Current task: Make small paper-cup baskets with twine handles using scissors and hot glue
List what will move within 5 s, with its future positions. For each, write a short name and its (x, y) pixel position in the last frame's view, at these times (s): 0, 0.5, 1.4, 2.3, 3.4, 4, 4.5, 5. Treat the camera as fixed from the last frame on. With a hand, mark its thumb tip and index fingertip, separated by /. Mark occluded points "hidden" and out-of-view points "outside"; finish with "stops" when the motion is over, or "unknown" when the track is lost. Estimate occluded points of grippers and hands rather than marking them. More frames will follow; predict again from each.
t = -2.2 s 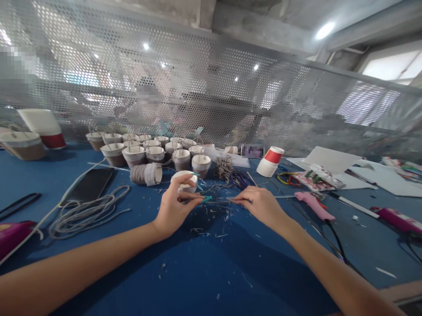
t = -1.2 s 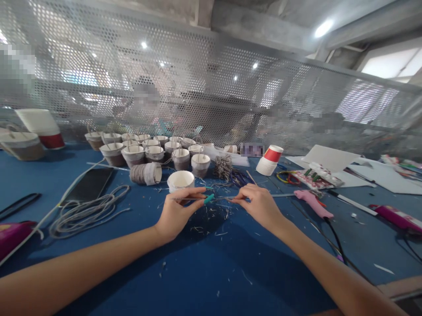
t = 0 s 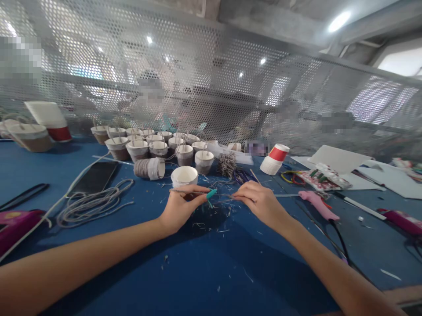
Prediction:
thin piece of brown twine: (214, 195) (214, 196) (208, 193) (205, 192) (201, 193) (199, 193) (195, 193) (193, 192)
right hand: (237, 196)/(233, 199) (234, 197)/(240, 203) (238, 200)/(241, 203) (241, 197)/(242, 201) (239, 202)/(245, 205) (240, 200)/(244, 204) (241, 198)/(235, 202) (238, 203)/(245, 208)

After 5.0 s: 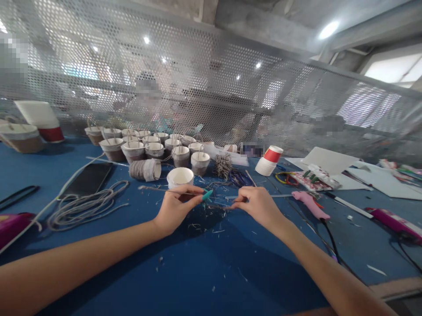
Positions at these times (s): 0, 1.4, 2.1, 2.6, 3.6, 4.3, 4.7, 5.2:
thin piece of brown twine: (189, 193) (183, 190) (182, 189) (181, 189) (179, 189) (177, 189) stops
right hand: (232, 204)/(240, 208) (233, 202)/(231, 207) (232, 205)/(230, 210) (229, 207)/(231, 209) (232, 203)/(230, 208) (231, 201)/(228, 205) (230, 205)/(237, 210) (230, 205)/(230, 209)

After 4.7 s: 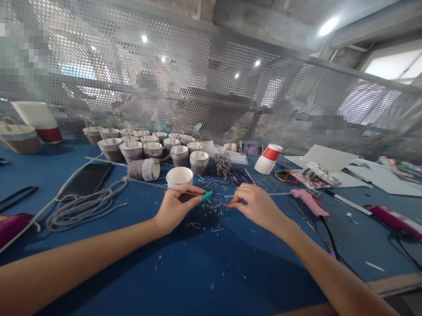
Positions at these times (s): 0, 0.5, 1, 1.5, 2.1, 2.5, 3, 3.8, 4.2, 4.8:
thin piece of brown twine: (175, 189) (173, 188) (172, 188) (172, 187) (170, 189) (168, 194) (166, 190) (165, 190) (165, 188) (160, 185)
left hand: (204, 198)/(203, 194) (202, 197)/(202, 193) (203, 197)/(203, 193) (202, 196)/(202, 193) (204, 197)/(204, 195) (205, 199)/(205, 196) (203, 197)/(204, 195) (203, 197)/(204, 195) (204, 197)/(205, 194) (199, 191)/(198, 188)
right hand: (229, 204)/(236, 208) (229, 204)/(229, 207) (227, 205)/(234, 206) (227, 204)/(226, 207) (228, 202)/(224, 205) (229, 202)/(231, 207) (229, 202)/(227, 205) (227, 205)/(232, 208) (229, 206)/(235, 211) (247, 179)/(233, 188)

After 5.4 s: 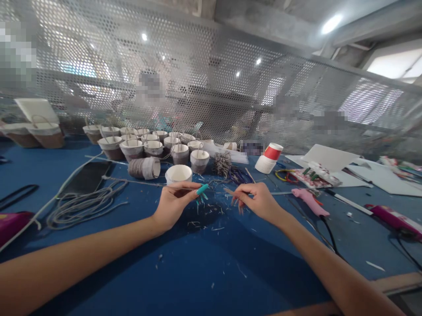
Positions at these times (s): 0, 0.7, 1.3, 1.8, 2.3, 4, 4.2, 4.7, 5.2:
thin piece of brown twine: (160, 184) (160, 185) (161, 192) (161, 193) (160, 190) stops
pink hot glue gun: (310, 200) (310, 200) (310, 200) (310, 200) (310, 200) (308, 180) (304, 172) (266, 170) (251, 182)
left hand: (201, 192)/(200, 187) (202, 191)/(200, 192) (204, 194)/(204, 194) (205, 195)/(206, 195) (205, 194)/(203, 196) (201, 190)/(206, 186) (202, 190)/(206, 183) (201, 189)/(206, 179) (201, 188)/(206, 179)
right hand: (233, 193)/(234, 202) (235, 192)/(237, 202) (237, 190)/(238, 201) (237, 189)/(239, 201) (234, 192)/(237, 203) (302, 184)/(306, 188) (295, 172)/(297, 185) (267, 174)/(259, 184) (239, 189)/(239, 200)

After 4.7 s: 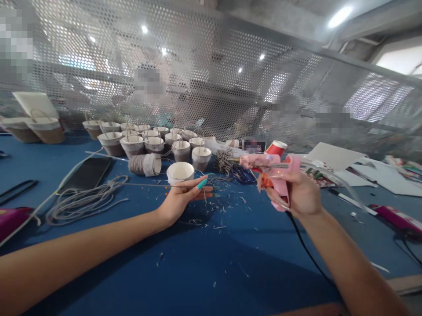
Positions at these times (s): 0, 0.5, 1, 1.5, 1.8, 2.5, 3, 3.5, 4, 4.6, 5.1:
thin piece of brown twine: (160, 185) (161, 185) (161, 184) (163, 181) (164, 182) (166, 201) (169, 193) (173, 178) (174, 183) stops
pink hot glue gun: (272, 169) (256, 180) (243, 186) (245, 188) (245, 189) (241, 188) (240, 186) (240, 185) (243, 187) (245, 189) (250, 188)
left hand: (203, 187)/(208, 177) (203, 186)/(209, 177) (204, 185)/(209, 183) (205, 184)/(206, 179) (207, 189)/(208, 184) (211, 198)/(212, 197) (214, 195)/(214, 196) (206, 196)/(206, 197) (204, 197)/(209, 199) (201, 191)/(204, 196) (200, 193)/(204, 197)
right hand: (274, 173)/(265, 183) (243, 187)/(243, 199) (234, 192)/(230, 188) (235, 194)/(234, 198) (235, 195)/(235, 195) (229, 192)/(236, 195) (227, 193)/(238, 197) (228, 189)/(231, 186) (230, 190)/(234, 194) (234, 194)/(228, 187) (241, 196)/(229, 184)

